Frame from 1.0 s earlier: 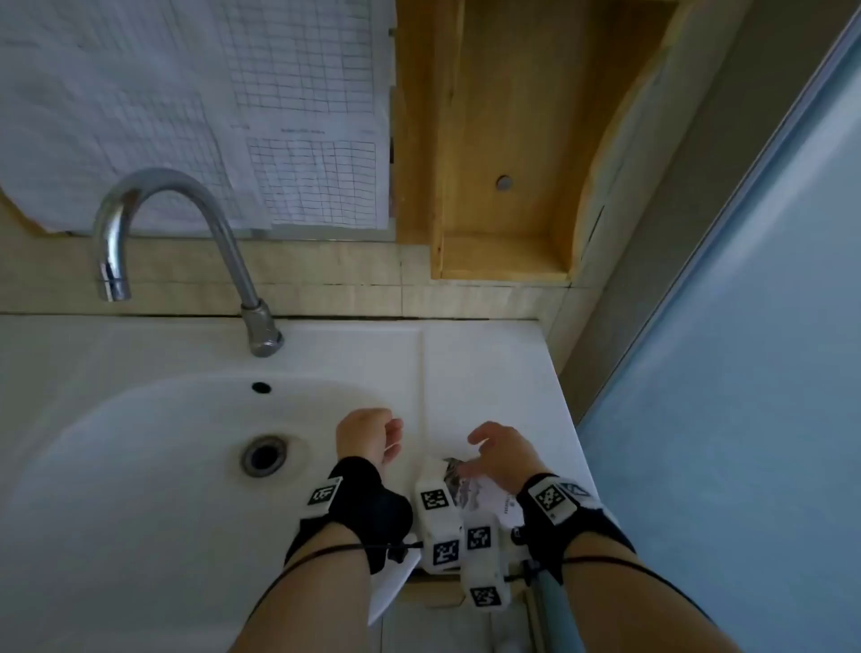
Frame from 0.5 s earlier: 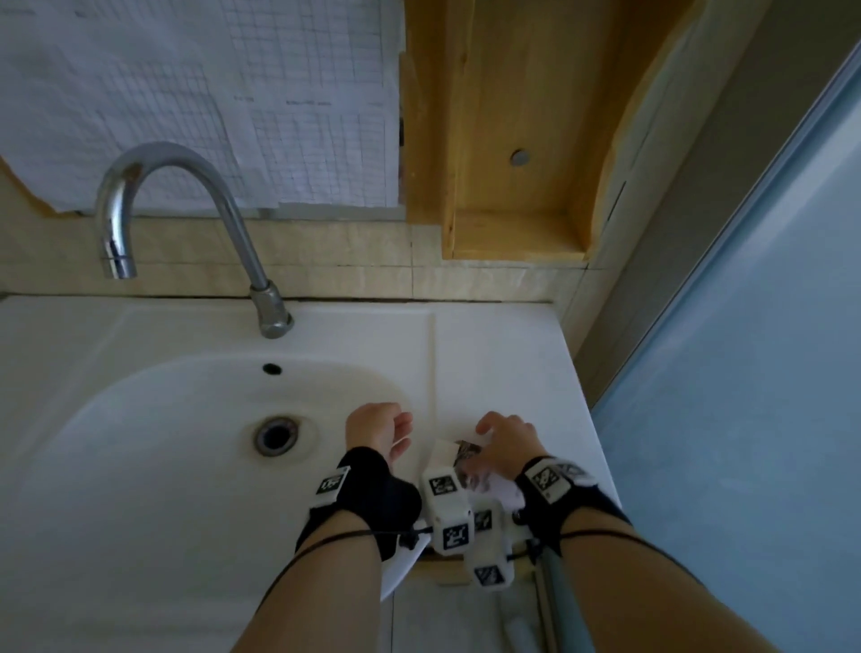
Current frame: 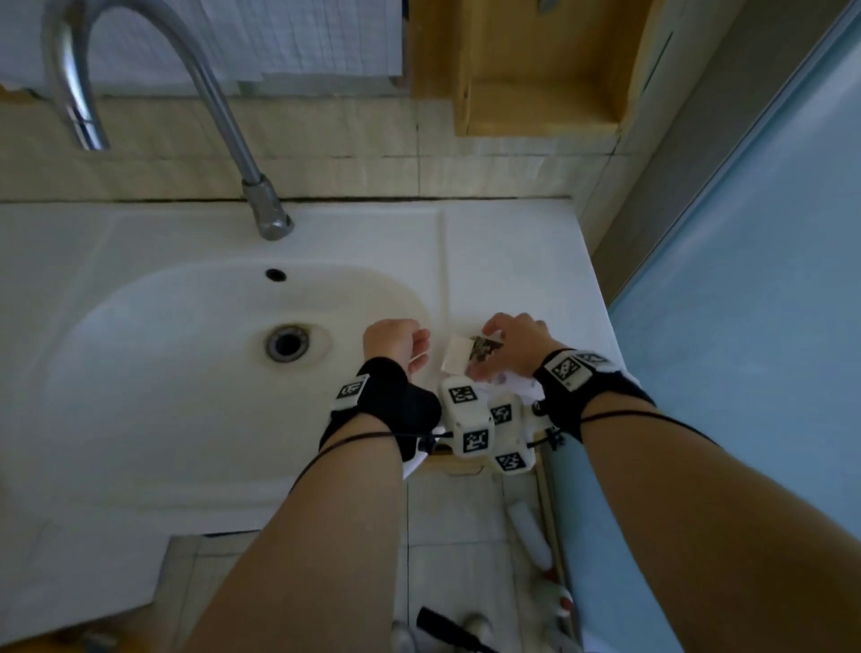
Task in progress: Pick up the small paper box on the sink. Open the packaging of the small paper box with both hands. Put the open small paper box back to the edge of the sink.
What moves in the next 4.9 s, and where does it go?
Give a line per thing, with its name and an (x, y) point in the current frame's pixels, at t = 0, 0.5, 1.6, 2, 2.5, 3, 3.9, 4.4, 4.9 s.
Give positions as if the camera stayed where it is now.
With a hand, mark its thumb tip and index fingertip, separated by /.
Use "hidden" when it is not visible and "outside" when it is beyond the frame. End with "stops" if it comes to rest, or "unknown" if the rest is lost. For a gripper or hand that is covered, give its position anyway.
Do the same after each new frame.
small white printed paper box: (500, 366) (484, 352) (466, 323) (456, 321) (460, 330) (453, 303) (457, 303) (444, 293) (433, 245)
left hand: (416, 329)/(423, 328) (446, 342)/(443, 340) (453, 306)/(459, 302) (439, 285)/(437, 251) (442, 292)/(443, 279) (490, 323)/(437, 254) (484, 329)/(445, 251) (476, 313)/(431, 256) (449, 209)/(438, 151)
right hand: (471, 375)/(486, 335) (475, 373)/(479, 320) (449, 343)/(457, 291) (454, 307)/(459, 256) (472, 319)/(472, 285) (465, 264)/(465, 278) (469, 270)/(477, 270) (461, 269)/(444, 261) (461, 198)/(445, 165)

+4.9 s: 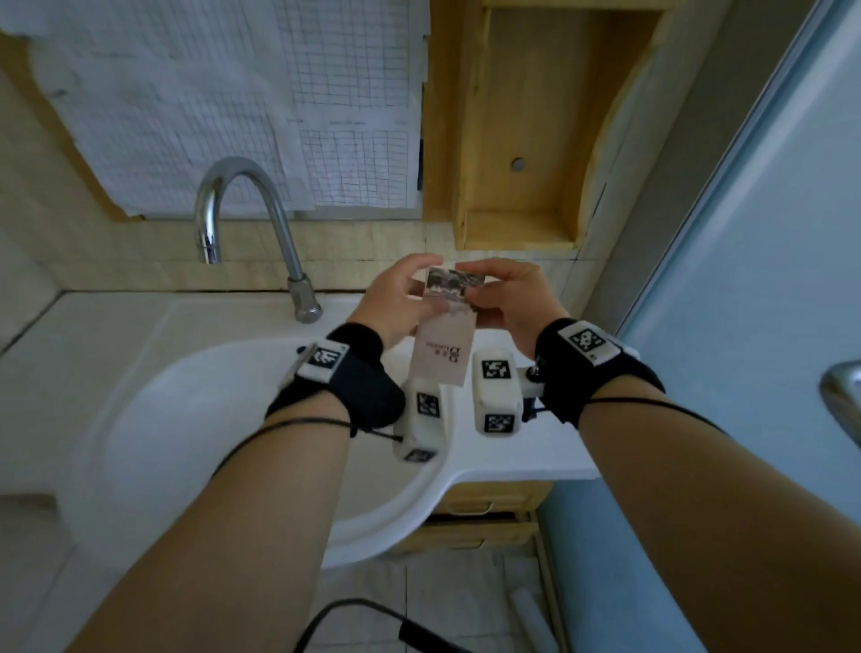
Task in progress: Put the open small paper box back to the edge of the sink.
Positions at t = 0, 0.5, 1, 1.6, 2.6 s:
small white printed paper box: (445, 327) (446, 332) (452, 303) (506, 326) (522, 295)
left hand: (456, 304)/(447, 266) (437, 285)/(439, 276) (441, 312)/(438, 319) (472, 328)/(470, 330) (496, 306)/(503, 291)
right hand: (463, 296)/(453, 276) (460, 291)/(451, 275) (491, 277)/(507, 272) (537, 329)/(544, 328) (553, 303)/(546, 301)

